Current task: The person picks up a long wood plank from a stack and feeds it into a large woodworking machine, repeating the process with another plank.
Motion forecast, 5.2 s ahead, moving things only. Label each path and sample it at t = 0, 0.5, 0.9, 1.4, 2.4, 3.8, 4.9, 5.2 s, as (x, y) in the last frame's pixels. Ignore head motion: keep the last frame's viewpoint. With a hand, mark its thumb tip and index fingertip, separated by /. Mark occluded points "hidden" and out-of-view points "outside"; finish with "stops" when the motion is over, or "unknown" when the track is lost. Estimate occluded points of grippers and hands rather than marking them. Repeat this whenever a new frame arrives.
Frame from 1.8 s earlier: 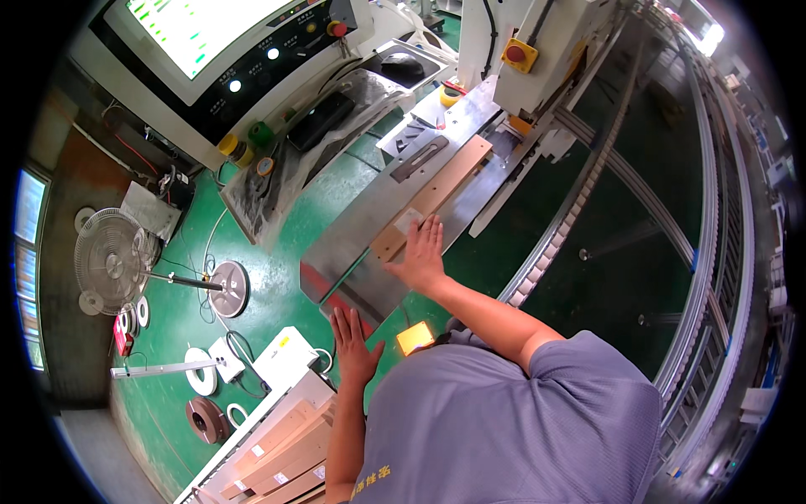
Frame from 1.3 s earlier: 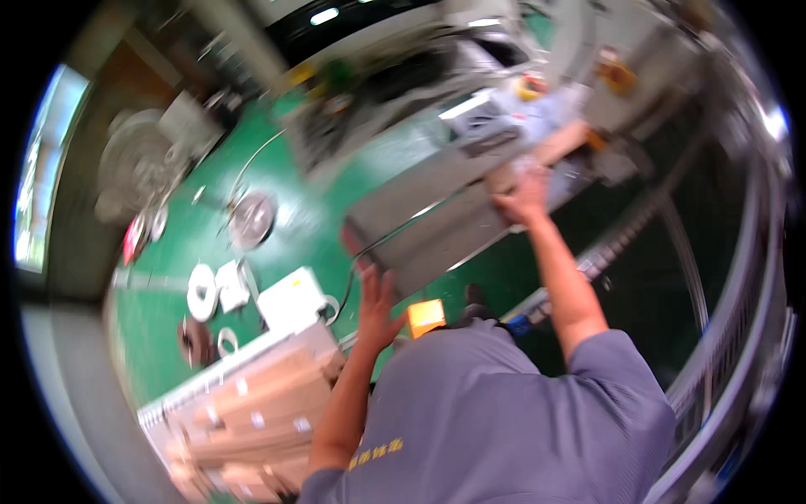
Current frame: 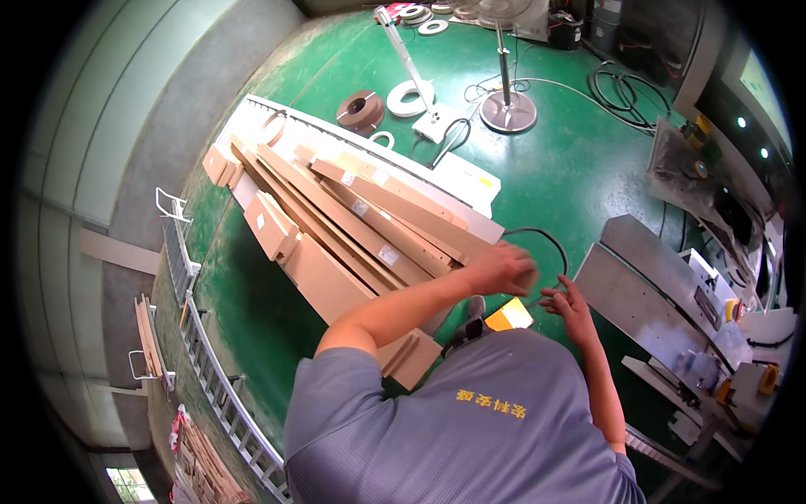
long wood plank: (409, 214) (541, 272) (598, 297) (620, 294) (588, 286) (699, 308) (636, 272) (644, 273)
flat metal scraper: (708, 306) (708, 306) (708, 306) (708, 306) (703, 300) (543, 267) (567, 292) (567, 285)
left hand: (521, 292)/(532, 268) (493, 266)/(497, 245) (521, 269)/(525, 246) (490, 245)/(485, 226) (404, 178)/(407, 170) (521, 277)/(492, 256) (543, 302)/(517, 281) (540, 301)/(514, 277)
right hand: (557, 297)/(553, 283) (671, 338)/(675, 327) (710, 368)/(717, 368) (673, 327)/(692, 334) (689, 315)/(701, 306) (520, 305)/(525, 239) (543, 332)/(539, 269) (545, 327)/(541, 264)

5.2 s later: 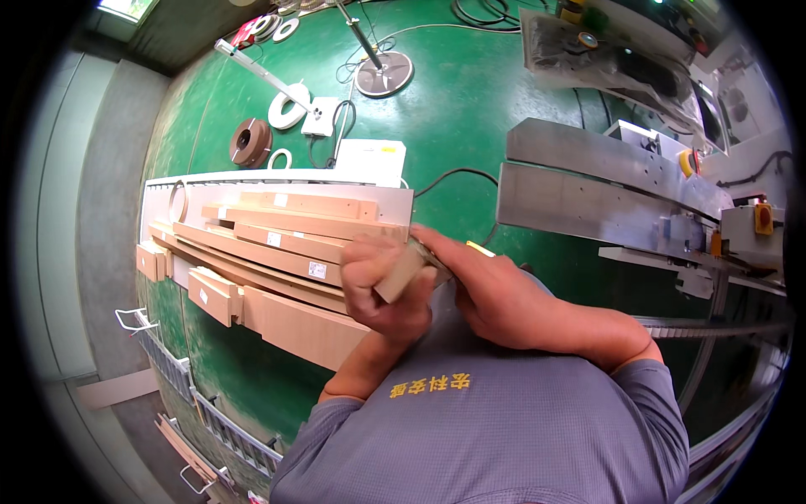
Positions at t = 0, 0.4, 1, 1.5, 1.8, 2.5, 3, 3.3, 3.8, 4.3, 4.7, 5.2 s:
long wood plank: (401, 273) (441, 285) (285, 275) (434, 206) (577, 182) (635, 196) (650, 204) (671, 208) (690, 217) hidden hidden hidden
long wood plank: (304, 223) (304, 223) (304, 223) (304, 223) (304, 223) (304, 223) (304, 223) (304, 223) (329, 224) (456, 217) (566, 212) (612, 194)
flat metal scraper: (429, 257) (434, 267) (627, 215) (647, 284) (602, 222) (637, 221) (640, 228) (642, 228) (569, 217) (620, 218) (670, 238) (620, 200)
left hand: (432, 273)/(394, 259) (431, 280)/(390, 264) (62, 275)/(72, 255) (217, 193)/(226, 190) (365, 153)/(372, 156) (508, 192)/(497, 178) (426, 236)/(429, 220) (374, 242)/(375, 225) (452, 244)/(452, 215) (410, 226)/(407, 207) (404, 212)/(399, 185) (458, 175)/(454, 147)
right hand: (466, 287)/(422, 230) (462, 296)/(421, 239) (610, 236)/(617, 191) (648, 267)/(656, 256) (599, 221)/(621, 223) (641, 203)/(652, 212) (648, 206)/(652, 209) (648, 205)/(652, 208) (562, 216)/(558, 215) (607, 213)/(609, 206) (667, 230)/(678, 240) (614, 196)/(636, 212)

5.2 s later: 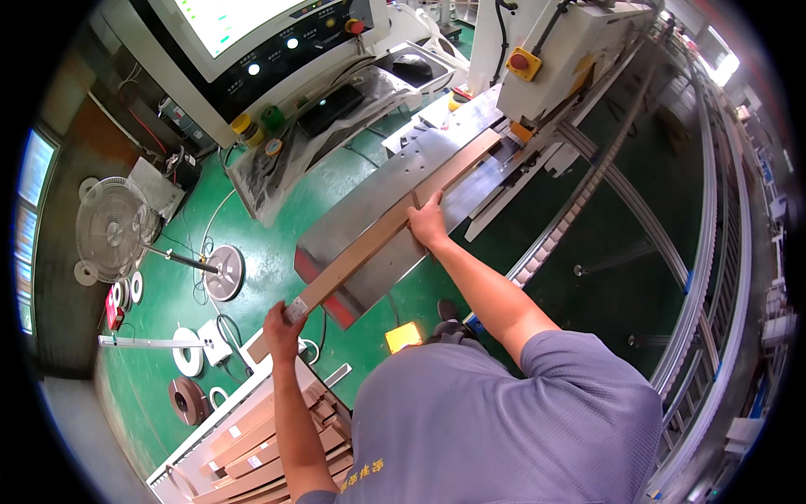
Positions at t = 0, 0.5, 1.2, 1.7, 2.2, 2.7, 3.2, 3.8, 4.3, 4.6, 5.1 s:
long wood plank: (384, 229) (380, 233) (381, 232) (389, 224) (390, 220) (416, 200) (442, 174) (476, 145) (500, 127) hidden hidden
medium drilled wood plank: (269, 449) (269, 449) (269, 449) (269, 449) (269, 449) (269, 449) (269, 449) (269, 449) (269, 449) (265, 450) (262, 426)
flat metal scraper: (417, 209) (418, 213) (424, 218) (433, 224) (459, 193) (433, 219) (427, 227) (472, 188) (479, 190) (386, 279) (356, 331)
left hand: (304, 319)/(284, 304) (246, 365)/(242, 361) (263, 356)/(252, 355) (277, 347)/(263, 342) (305, 334)/(289, 325) (331, 331)/(312, 317) (328, 408)/(304, 399) (334, 416)/(312, 408) (339, 425)/(312, 411) (323, 421)/(299, 413) (331, 380)/(309, 366)
right hand: (413, 210)/(444, 194) (414, 214)/(446, 195) (418, 211)/(449, 193) (423, 208)/(453, 192) (448, 180)/(460, 169) (420, 208)/(433, 198) (415, 216)/(428, 201) (460, 166)/(468, 166) (473, 166)/(471, 165) (389, 278)/(380, 274) (359, 330)/(354, 326)

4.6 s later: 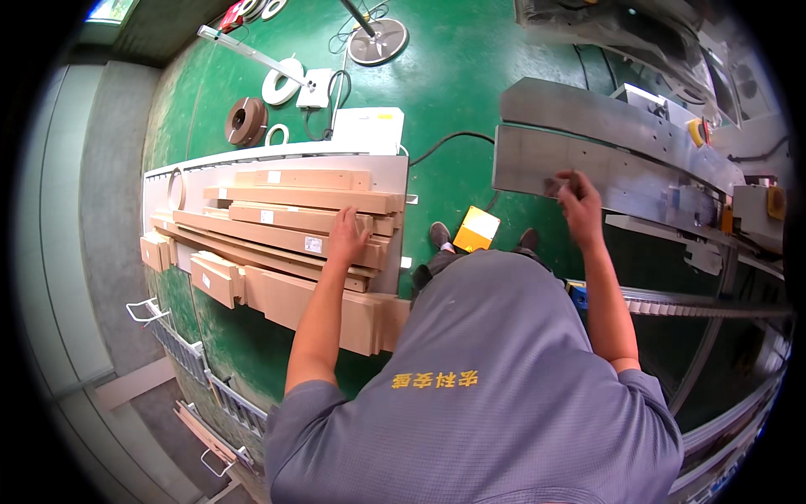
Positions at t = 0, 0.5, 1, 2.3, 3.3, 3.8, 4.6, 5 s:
medium drilled wood plank: (296, 220) (334, 209) (533, 180) (665, 176) (661, 174) (669, 180) (709, 192) hidden
long wood plank: (305, 199) (305, 199) (305, 199) (305, 199) (305, 199) (305, 199) (301, 194) (341, 182)
flat metal scraper: (562, 186) (499, 198) (623, 170) (599, 166) (613, 174) (616, 182) (621, 194) (511, 170)
left hand: (367, 233)/(354, 208) (425, 212)/(421, 183) (395, 204)/(393, 180) (517, 190)/(525, 159) (502, 209)/(526, 173) (424, 213)/(425, 181) (393, 209)/(394, 187) (486, 197)/(489, 159)
right hand: (566, 189)/(560, 177) (503, 201)/(499, 192) (613, 168)/(612, 157) (599, 160)/(628, 178) (617, 167)/(642, 185) (663, 180)/(661, 190) (616, 180)/(612, 179) (497, 178)/(496, 163)

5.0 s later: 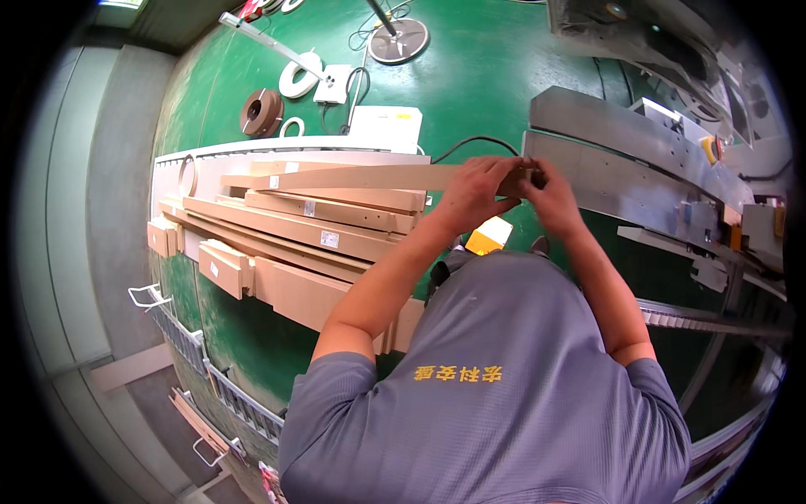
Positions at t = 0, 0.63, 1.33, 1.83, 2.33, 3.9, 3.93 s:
long wood plank: (371, 178) (548, 173) (560, 144) (550, 138) (584, 146) (633, 165) (636, 166)
flat metal scraper: (535, 176) (711, 224) (643, 204) (647, 206) (647, 196) (635, 188) (634, 188)
left hand: (511, 201)/(516, 164) (416, 178)/(415, 152) (436, 141)/(438, 113) (395, 143)/(383, 123) (393, 139)/(381, 113) (452, 144)/(437, 111) (459, 145)/(443, 110)
right hand: (522, 183)/(521, 168) (714, 205)/(712, 204) (650, 177)/(653, 182) (649, 180)/(655, 186) (645, 181)/(653, 187) (638, 180)/(660, 200) (637, 179)/(660, 199)

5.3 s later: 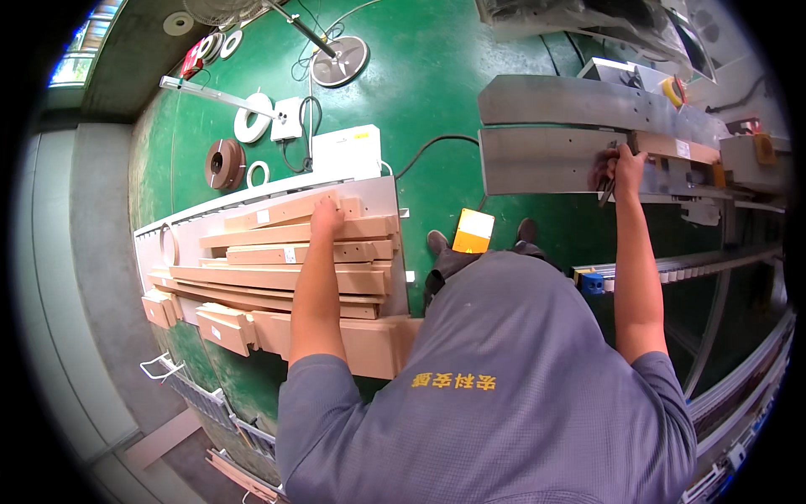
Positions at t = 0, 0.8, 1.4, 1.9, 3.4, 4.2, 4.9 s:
long wood plank: (678, 149) (715, 159) hidden hidden hidden hidden hidden
short drilled wood plank: (290, 212) (421, 185) (569, 146) (637, 145) (681, 152) hidden hidden
long wood plank: (296, 233) (296, 233) (296, 233) (296, 233) (296, 233) (294, 236) (343, 234)
flat metal scraper: (617, 170) (474, 168) (635, 188) (607, 152) (653, 163) (633, 184) (531, 187)
left hand: (341, 215)/(330, 201) (458, 187)/(452, 151) (427, 181)/(421, 149) (434, 230)/(433, 214) (414, 250)/(409, 241) (374, 228)/(366, 217) (485, 215)/(484, 180)
right hand: (619, 144)/(630, 145) (466, 180)/(468, 166) (648, 158)/(650, 155) (608, 141)/(638, 157) (657, 145)/(670, 152) (635, 161)/(642, 148) (517, 192)/(513, 177)

